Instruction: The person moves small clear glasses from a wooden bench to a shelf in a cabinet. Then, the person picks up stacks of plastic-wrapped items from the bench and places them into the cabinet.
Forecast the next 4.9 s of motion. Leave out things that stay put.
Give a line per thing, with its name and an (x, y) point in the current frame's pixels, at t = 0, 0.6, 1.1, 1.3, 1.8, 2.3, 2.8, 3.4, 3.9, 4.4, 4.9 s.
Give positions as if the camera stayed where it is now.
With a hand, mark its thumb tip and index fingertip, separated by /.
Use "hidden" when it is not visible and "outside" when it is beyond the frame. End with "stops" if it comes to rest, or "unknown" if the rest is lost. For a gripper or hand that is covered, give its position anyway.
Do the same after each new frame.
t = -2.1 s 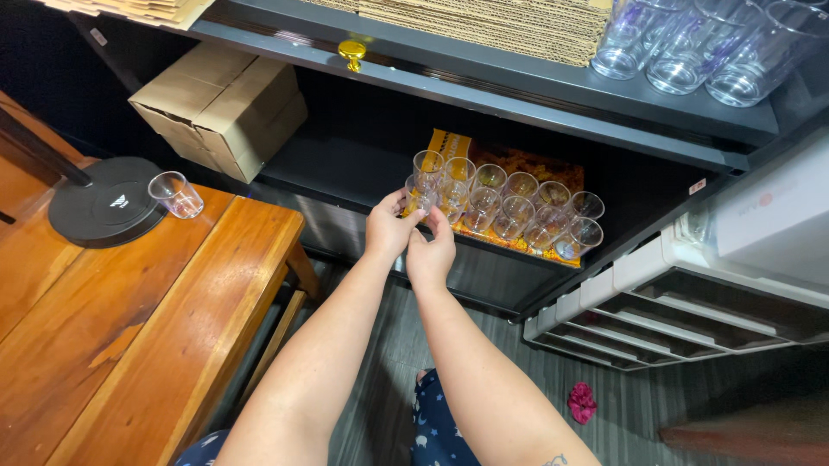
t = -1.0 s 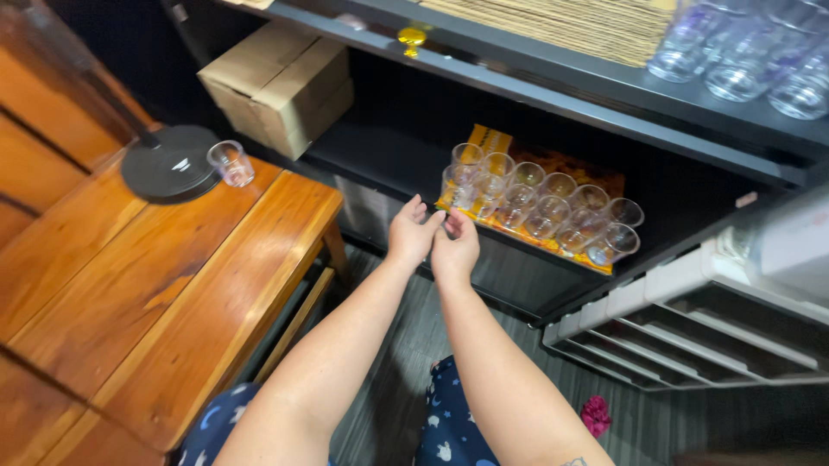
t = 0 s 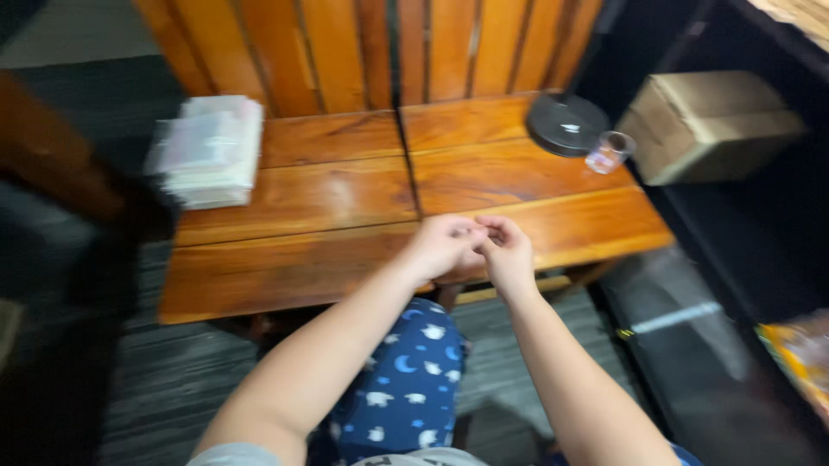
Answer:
stack of plastic bag packs: (211, 151) (211, 151) (207, 148) (214, 154) (314, 156) (485, 169) (509, 180) (514, 170) stops
left hand: (488, 236)/(486, 227) (174, 159)/(161, 179) (193, 149)/(188, 171) (207, 160)/(201, 177) (311, 149)/(295, 176) (485, 176)/(453, 193) (488, 179)/(468, 183) (464, 188)/(451, 179) (470, 186)/(454, 177) (473, 186)/(462, 178) (485, 184)/(476, 175)
right hand: (476, 235)/(480, 219) (246, 184)/(279, 192) (216, 149)/(256, 172) (233, 154)/(269, 172) (341, 164)/(362, 174) (505, 187)/(514, 200) (535, 195)/(548, 204) (536, 199)/(545, 196) (529, 194)/(544, 190) (530, 198)/(550, 194) (538, 198)/(554, 191)

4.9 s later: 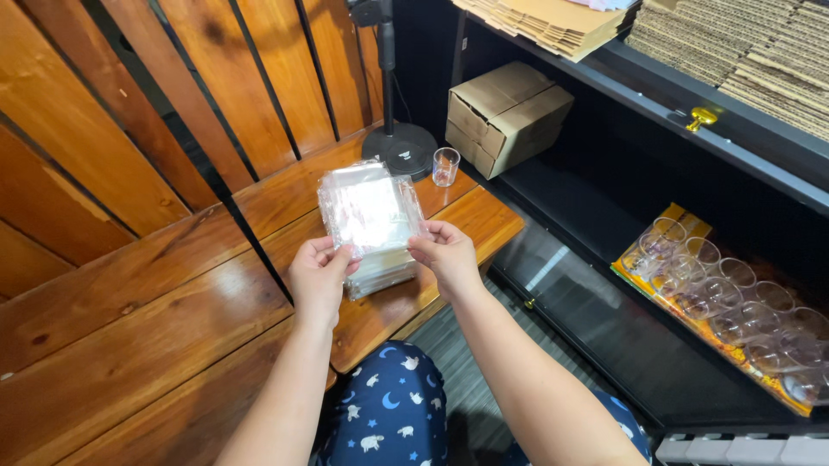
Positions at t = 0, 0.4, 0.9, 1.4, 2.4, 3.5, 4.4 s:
square pinkish plastic bag pack: (373, 217) (445, 155) (497, 111) (499, 106) stops
left hand: (349, 248)/(337, 241) (417, 180)/(403, 170) (461, 120)/(456, 107) (466, 114)/(458, 101) (395, 157)/(389, 144) (394, 276)/(401, 251) (344, 219)/(338, 211)
right hand: (405, 240)/(417, 226) (477, 187)/(489, 174) (511, 145)/(526, 137) (506, 134)/(513, 130) (474, 202)/(482, 199) (413, 255)/(415, 253) (424, 252)/(431, 245)

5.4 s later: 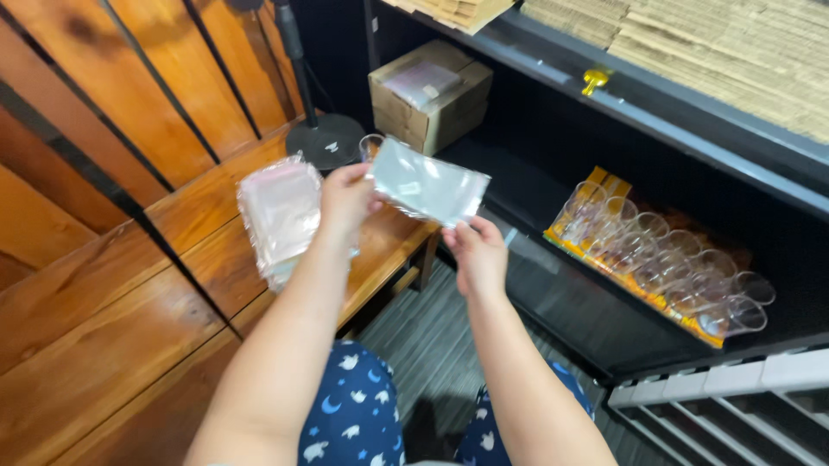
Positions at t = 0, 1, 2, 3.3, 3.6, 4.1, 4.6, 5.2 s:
clear plastic bag pack: (429, 184) (483, 171) (488, 165) (482, 169) stops
clear plastic bag pack: hidden (292, 224) (292, 224) (307, 221) (333, 239) (343, 232) (345, 226) (429, 192)
left hand: (372, 180)/(367, 168) (461, 167)/(447, 164) (460, 174)/(456, 166) (290, 203)/(278, 196) (321, 220)/(299, 216) (311, 220)/(277, 201) (289, 230)/(285, 205) (382, 188)/(377, 182)
right hand: (460, 224)/(465, 216) (506, 195)/(511, 196) (497, 192)/(495, 193) (325, 267)/(329, 267) (326, 264)/(337, 264) (350, 267)/(366, 250) (377, 263)/(381, 247) (450, 239)/(459, 222)

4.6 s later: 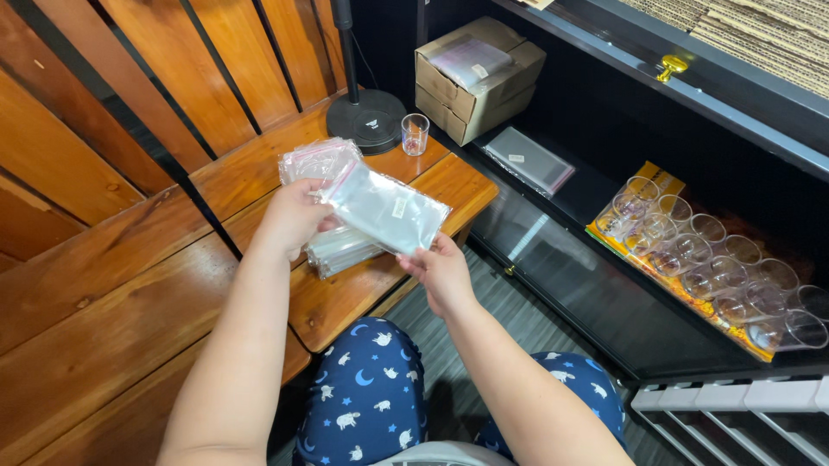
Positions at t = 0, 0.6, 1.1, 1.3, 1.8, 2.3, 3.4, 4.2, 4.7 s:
clear plastic bag pack: (386, 210) (471, 181) (534, 154) (538, 150) (536, 155) stops
clear plastic bag pack: hidden hidden (342, 198) (342, 198) (342, 198) (342, 198) (342, 198) (368, 208) (385, 210)
left hand: (330, 210)/(327, 185) (424, 173)/(418, 167) (502, 154)/(494, 156) (509, 147)/(500, 149) (499, 152)/(495, 150) (495, 159)/(482, 153) (320, 209)/(322, 197) (374, 241)/(371, 230) (353, 207)/(319, 185)
right hand: (415, 250)/(418, 233) (489, 231)/(499, 214) (550, 199)/(562, 190) (557, 188)/(568, 183) (558, 181)/(575, 175) (546, 193)/(567, 183) (407, 236)/(408, 230) (390, 244)/(390, 250) (415, 242)/(419, 239)

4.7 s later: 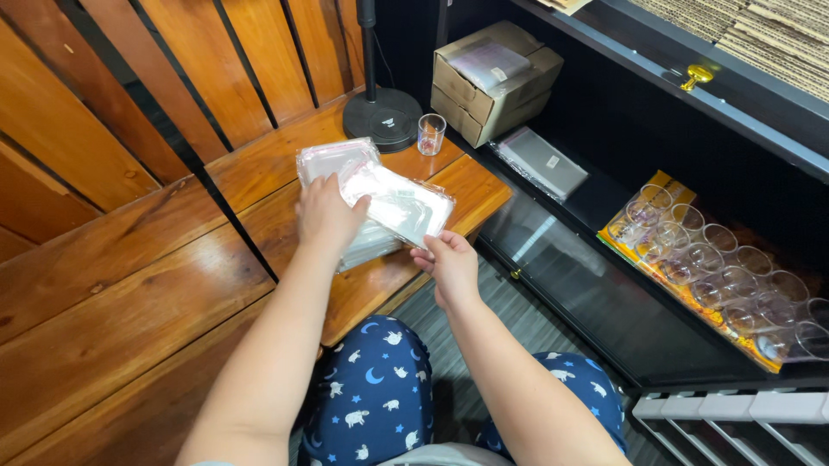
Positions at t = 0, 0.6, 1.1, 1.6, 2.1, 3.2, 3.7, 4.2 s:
clear plastic bag pack: (399, 203) (398, 204) (416, 195) (494, 180) (558, 159) (547, 158) stops
left hand: (368, 199)/(335, 177) (359, 193)/(329, 174) (374, 187)/(362, 173) (458, 172)/(443, 161) (522, 154)/(508, 140) (519, 153)/(503, 150) (503, 162)/(493, 149) (361, 217)/(362, 203)
right hand: (428, 237)/(431, 234) (436, 240)/(446, 230) (443, 242)/(459, 227) (511, 234)/(529, 224) (572, 207)/(590, 202) (562, 190)/(579, 189) (534, 189)/(538, 184) (418, 239)/(418, 233)

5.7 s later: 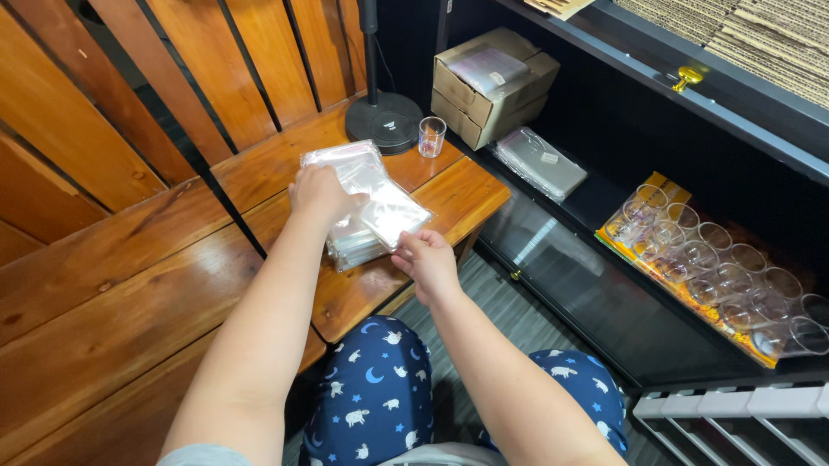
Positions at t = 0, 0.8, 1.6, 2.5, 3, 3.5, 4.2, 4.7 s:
clear plastic bag pack: (386, 210) (398, 206) (487, 184) (544, 155) stops
left hand: (366, 199)/(333, 177) (356, 200)/(346, 189) (455, 178)/(439, 166) (508, 150)/(499, 143) (507, 154)/(500, 152) (514, 171)/(505, 165) (364, 217)/(357, 206) (374, 240)/(368, 218)
right hand: (402, 235)/(410, 237) (424, 246)/(432, 237) (499, 233)/(512, 227) (564, 188)/(574, 183) (564, 190)/(574, 188) (571, 195)/(575, 195) (454, 226)/(458, 225) (399, 243)/(403, 238)

